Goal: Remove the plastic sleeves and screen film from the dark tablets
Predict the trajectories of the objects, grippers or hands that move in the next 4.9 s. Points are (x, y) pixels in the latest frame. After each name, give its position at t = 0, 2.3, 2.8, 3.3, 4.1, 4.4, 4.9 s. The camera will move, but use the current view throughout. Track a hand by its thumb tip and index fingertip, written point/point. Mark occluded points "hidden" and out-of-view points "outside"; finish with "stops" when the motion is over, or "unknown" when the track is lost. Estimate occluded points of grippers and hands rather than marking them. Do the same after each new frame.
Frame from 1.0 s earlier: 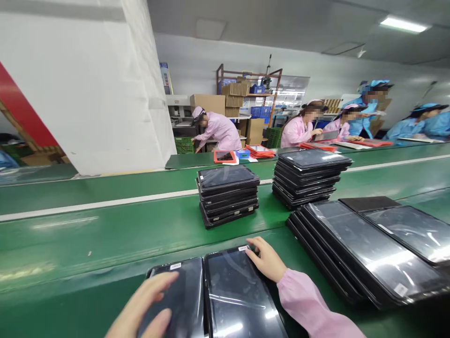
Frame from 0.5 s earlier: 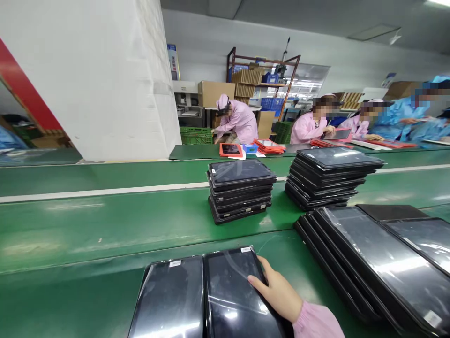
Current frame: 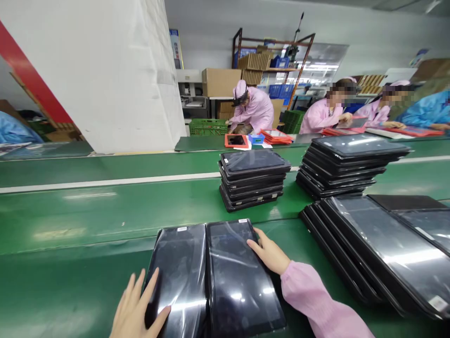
clear screen film: (241, 274) (240, 271) (246, 278) (258, 279) (262, 260) (260, 261) (256, 283)
right hand: (248, 240)/(249, 230) (247, 225)/(242, 230) (253, 230)/(256, 239) (261, 224)/(265, 239) (261, 224)/(268, 243) (259, 225)/(265, 244) (256, 233)/(264, 244)

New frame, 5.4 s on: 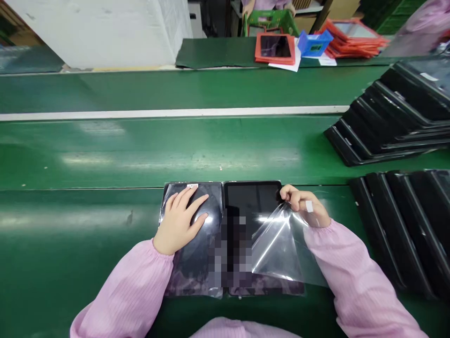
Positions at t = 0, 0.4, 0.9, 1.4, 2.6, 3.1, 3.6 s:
dark tablet with white label: (262, 235) (262, 235) (262, 235) (252, 233) hidden hidden (185, 225)
dark tablet with white label: (193, 238) (193, 238) (193, 238) (191, 231) (180, 239) (181, 196) (175, 231)
clear screen film: (285, 249) (282, 254) (256, 241) (252, 233) hidden hidden (189, 219)
left hand: (203, 211)/(207, 197) (204, 210)/(207, 195) (204, 210)/(206, 195) (182, 208)/(168, 200) (179, 190)/(186, 196) (185, 176)/(186, 183) (149, 210)/(161, 179)
right hand: (294, 204)/(298, 212) (298, 202)/(300, 210) (275, 193)/(271, 188) (269, 194)/(269, 190) unknown

